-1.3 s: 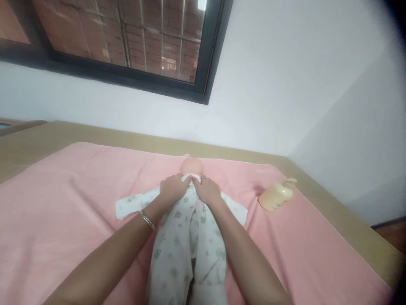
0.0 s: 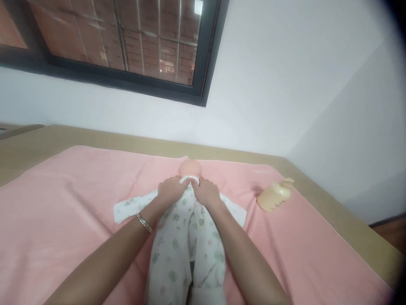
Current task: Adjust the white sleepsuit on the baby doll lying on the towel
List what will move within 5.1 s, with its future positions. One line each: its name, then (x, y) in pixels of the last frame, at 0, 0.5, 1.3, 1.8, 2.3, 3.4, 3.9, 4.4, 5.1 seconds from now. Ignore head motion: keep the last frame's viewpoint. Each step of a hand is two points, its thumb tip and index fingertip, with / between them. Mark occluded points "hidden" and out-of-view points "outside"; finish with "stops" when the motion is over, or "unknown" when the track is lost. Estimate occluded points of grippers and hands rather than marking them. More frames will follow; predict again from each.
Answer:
left hand: (189, 178)/(182, 185) (191, 180)/(183, 185) (190, 181)/(183, 185) (189, 183)/(184, 184) (187, 183)/(185, 186) (185, 183)/(183, 191) (183, 188)/(184, 191) (187, 183)/(184, 189) (187, 185)/(181, 188)

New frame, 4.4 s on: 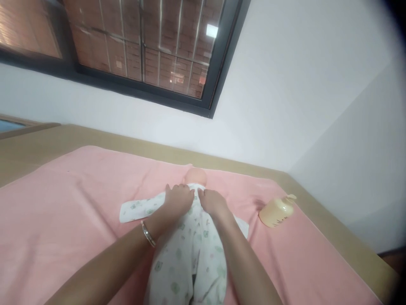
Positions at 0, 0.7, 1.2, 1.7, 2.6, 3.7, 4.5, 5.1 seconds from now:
right hand: (200, 189)/(203, 198) (198, 191)/(201, 197) (199, 191)/(201, 199) (199, 188)/(203, 193) (198, 186)/(203, 190) (200, 186)/(201, 195) stops

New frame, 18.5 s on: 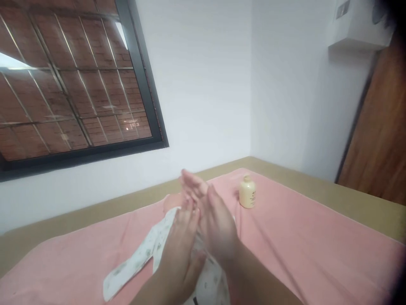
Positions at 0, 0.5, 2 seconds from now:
left hand: (199, 245)/(195, 212) (191, 262)/(197, 251) (195, 286)/(198, 291)
right hand: (209, 187)/(190, 174) (164, 224)/(158, 225) (166, 253)/(165, 231)

